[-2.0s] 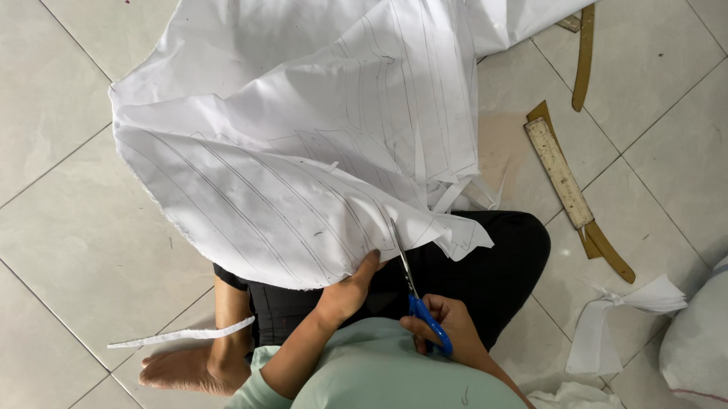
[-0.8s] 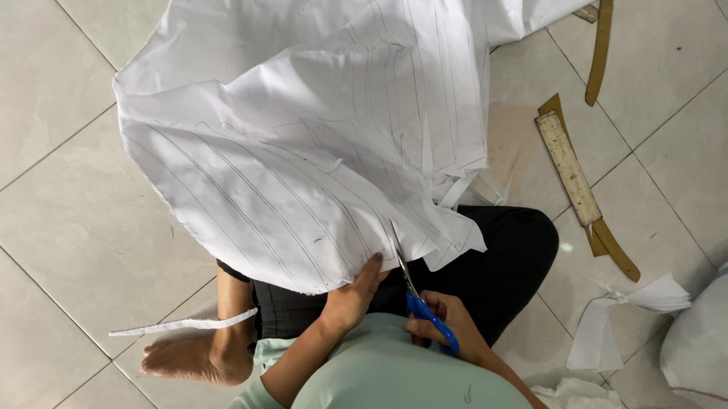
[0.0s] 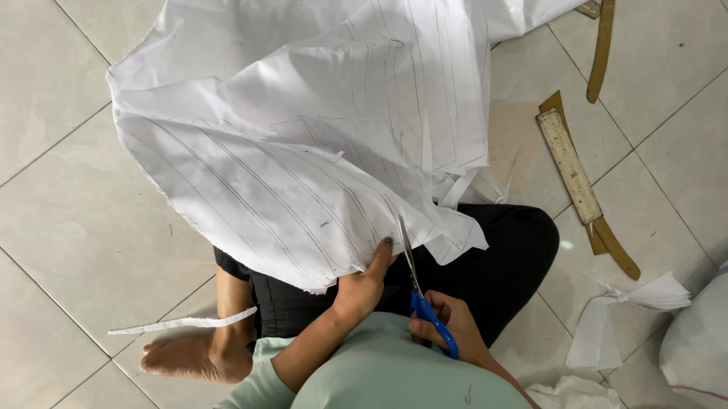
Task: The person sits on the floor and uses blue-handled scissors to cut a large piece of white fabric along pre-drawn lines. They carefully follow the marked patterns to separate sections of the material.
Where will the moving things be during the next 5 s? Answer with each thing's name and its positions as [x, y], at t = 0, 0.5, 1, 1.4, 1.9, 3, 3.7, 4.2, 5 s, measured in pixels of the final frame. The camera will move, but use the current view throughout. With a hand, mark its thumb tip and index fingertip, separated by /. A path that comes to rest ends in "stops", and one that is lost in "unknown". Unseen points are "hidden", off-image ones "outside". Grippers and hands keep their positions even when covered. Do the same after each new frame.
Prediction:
blue-handled scissors: [419, 293] [418, 293] [414, 294] [407, 291] [404, 293] [395, 304] [406, 304] [416, 298] [416, 296]
large white fabric with drawn lines: [330, 130] [330, 129] [330, 130] [330, 133] [332, 134] [319, 141] [327, 126] stops
left hand: [390, 242]/[378, 220] [391, 241]/[384, 223] [388, 245]/[377, 222] [382, 255]/[377, 234] [379, 262]/[381, 248] [231, 246]/[225, 226] [334, 217]/[336, 207] [371, 247]/[370, 234] [375, 252]/[372, 238]
right hand: [407, 324]/[416, 321] [404, 321]/[419, 324] [400, 325]/[427, 331] [393, 321]/[416, 327] [389, 323]/[417, 328] [389, 335]/[417, 331] [400, 338]/[428, 334] [406, 331]/[434, 333] [402, 329]/[429, 330]

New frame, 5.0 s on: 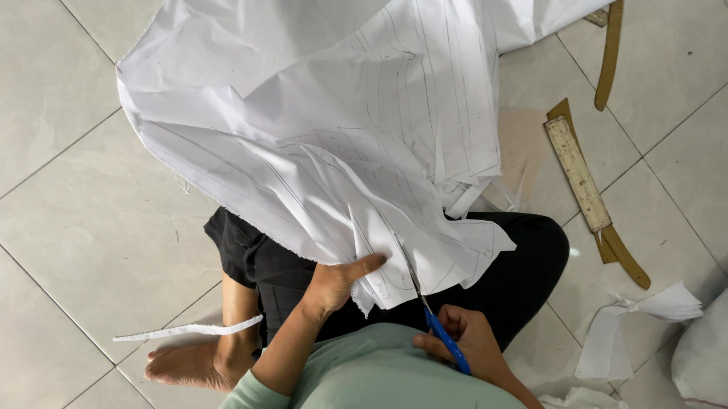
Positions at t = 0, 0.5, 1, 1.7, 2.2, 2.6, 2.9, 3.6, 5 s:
blue-handled scissors: [425, 307] [423, 307] [419, 305] [421, 305] [419, 305] [416, 305] [410, 303] [403, 297] [395, 292]
left hand: [384, 262]/[381, 247] [382, 265]/[379, 254] [384, 270]/[383, 257] [386, 272]/[386, 262] [385, 271]/[385, 261] [382, 273]/[382, 262] [380, 279]/[380, 262] [377, 284]/[378, 268] [369, 295]/[371, 282]
right hand: [411, 340]/[439, 341] [411, 339]/[434, 341] [409, 340]/[439, 341] [408, 340]/[437, 341] [404, 335]/[434, 342] [403, 334]/[434, 341] [402, 335]/[423, 342] [392, 326]/[403, 323] [391, 317]/[412, 345]

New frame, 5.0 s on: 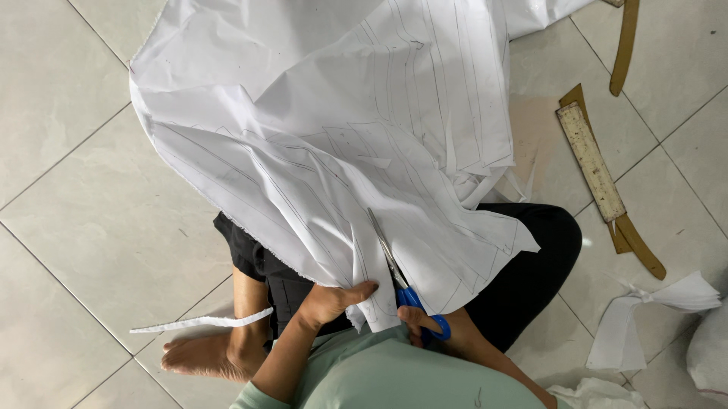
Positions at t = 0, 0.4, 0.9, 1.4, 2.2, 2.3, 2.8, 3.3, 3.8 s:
blue-handled scissors: [403, 285] [402, 285] [395, 284] [423, 331] [424, 305] [424, 304] [411, 284] [406, 280] [404, 286]
left hand: [376, 288]/[378, 276] [376, 287]/[379, 276] [318, 249]/[328, 228] [316, 229]/[315, 220] [350, 252]/[347, 225] [354, 253]/[350, 226] [372, 259]/[377, 243] [368, 263]/[369, 247] [368, 265]/[370, 250]
right hand: [399, 310]/[419, 337] [393, 309]/[419, 335] [382, 308]/[418, 317] [444, 357]/[445, 347] [432, 329]/[441, 337] [431, 328]/[437, 336] [418, 317]/[411, 318] [414, 308]/[407, 314] [402, 313]/[404, 320]

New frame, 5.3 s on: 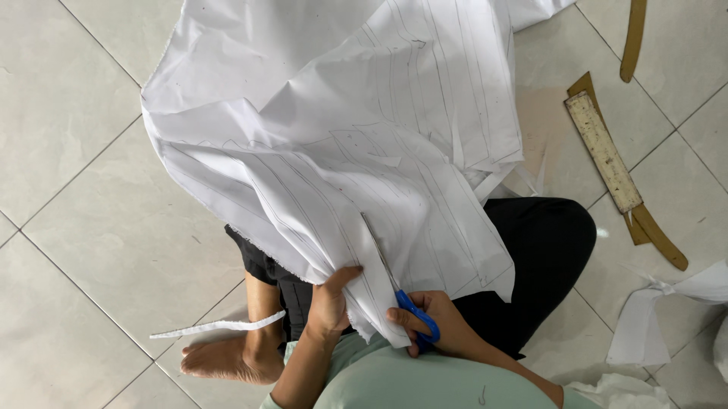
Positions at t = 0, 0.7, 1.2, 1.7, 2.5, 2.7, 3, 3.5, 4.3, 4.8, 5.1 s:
blue-handled scissors: [397, 289] [378, 284] [369, 271] [367, 264] [366, 266] [365, 268] [365, 268] [361, 261] [355, 252] [350, 248] [350, 242]
left hand: [359, 268]/[356, 245] [323, 216]/[329, 224] [324, 217]/[335, 213] [330, 224]/[347, 219] [329, 228]/[349, 221] [329, 229]/[346, 223] [329, 229]/[346, 225] [331, 235]/[355, 246] [331, 237]/[362, 245] [332, 241]/[361, 251] [331, 242]/[348, 221]
right hand: [384, 312]/[406, 326] [376, 297]/[392, 311] [362, 291]/[383, 302] [357, 284]/[371, 301] [354, 286]/[371, 303] [354, 288]/[369, 303] [353, 291]/[383, 303] [351, 282]/[379, 293] [346, 268]/[370, 289] [342, 264]/[367, 283] [339, 258]/[364, 277]

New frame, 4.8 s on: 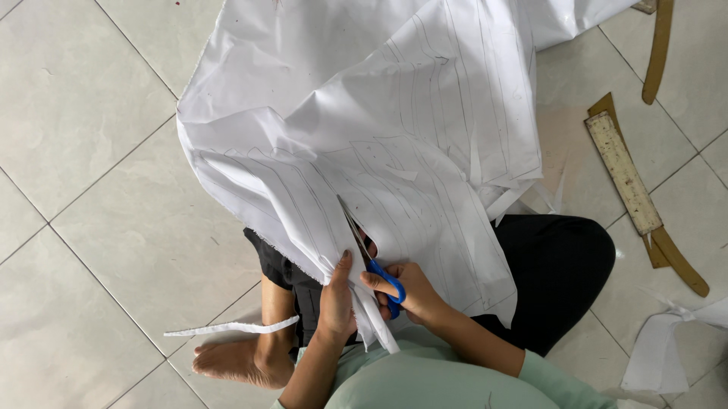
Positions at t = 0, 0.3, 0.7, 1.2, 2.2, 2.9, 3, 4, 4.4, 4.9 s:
blue-handled scissors: [367, 259] [368, 253] [368, 250] [366, 247] [360, 237] [361, 229] [361, 230] [363, 230] [361, 231] [360, 223]
left hand: [351, 251]/[379, 263] [350, 252]/[367, 232] [272, 251]/[295, 230] [305, 209]/[283, 205] [326, 183]/[311, 169] [337, 190]/[320, 167] [338, 191]/[321, 167] [344, 196]/[325, 174] [345, 197]/[326, 175] [346, 201]/[328, 180]
right hand: [360, 274]/[383, 295] [357, 268]/[380, 288] [353, 266]/[377, 285] [352, 264]/[377, 278] [351, 259]/[371, 274] [354, 255]/[374, 269] [354, 256]/[374, 270] [353, 249]/[374, 266] [351, 251]/[370, 267] [352, 242]/[368, 258]

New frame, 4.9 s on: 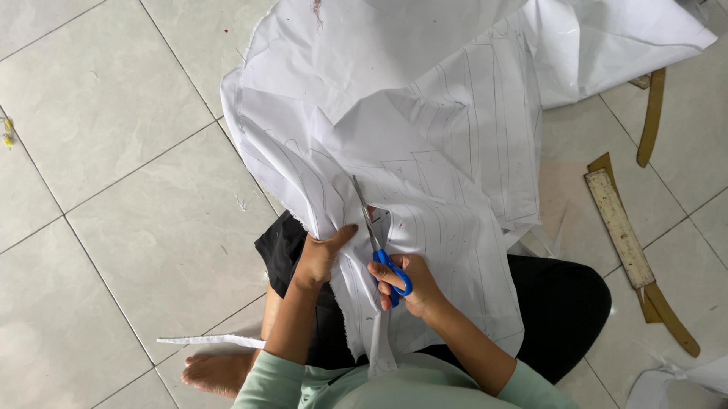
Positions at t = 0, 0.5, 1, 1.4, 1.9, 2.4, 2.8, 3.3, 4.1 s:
blue-handled scissors: [375, 245] [377, 246] [366, 252] [365, 248] [363, 247] [364, 243] [365, 235] [365, 234] [362, 230]
left hand: [366, 223]/[349, 202] [355, 226]/[337, 205] [317, 168]/[294, 182] [326, 190]/[309, 176] [308, 154]/[302, 168] [326, 163]/[313, 157] [332, 165]/[319, 157] [334, 167]/[322, 157] [326, 142]/[313, 140]
right hand: [367, 263]/[380, 280] [366, 264]/[386, 279] [351, 270]/[378, 281] [352, 267]/[379, 278] [350, 267]/[375, 277] [353, 265]/[375, 275] [353, 256]/[372, 266] [351, 256]/[374, 267] [350, 250]/[370, 261]

